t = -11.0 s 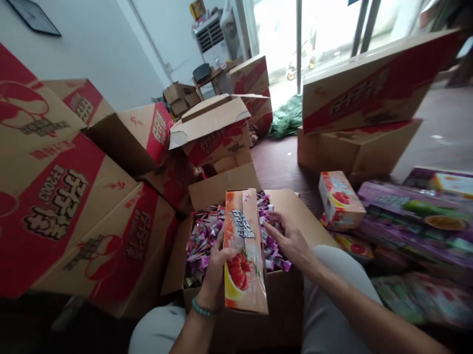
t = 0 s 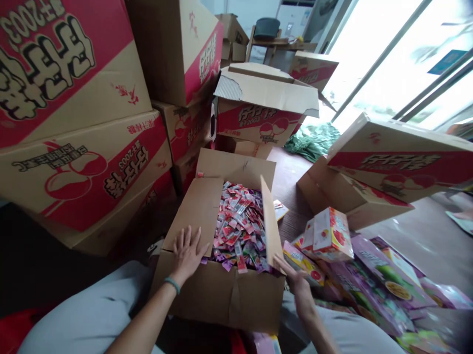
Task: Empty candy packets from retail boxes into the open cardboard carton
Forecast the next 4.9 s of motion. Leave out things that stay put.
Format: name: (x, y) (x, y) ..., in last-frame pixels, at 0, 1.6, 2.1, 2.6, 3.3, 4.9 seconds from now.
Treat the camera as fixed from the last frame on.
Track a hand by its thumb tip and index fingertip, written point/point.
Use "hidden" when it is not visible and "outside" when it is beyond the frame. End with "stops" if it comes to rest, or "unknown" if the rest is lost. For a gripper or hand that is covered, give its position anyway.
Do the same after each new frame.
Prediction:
large brown cardboard carton: (225, 246) (230, 240) (230, 226) (228, 223) (226, 225) (220, 240)
left hand: (202, 245)/(198, 229) (127, 251)/(147, 233) (168, 229)/(155, 223) unknown

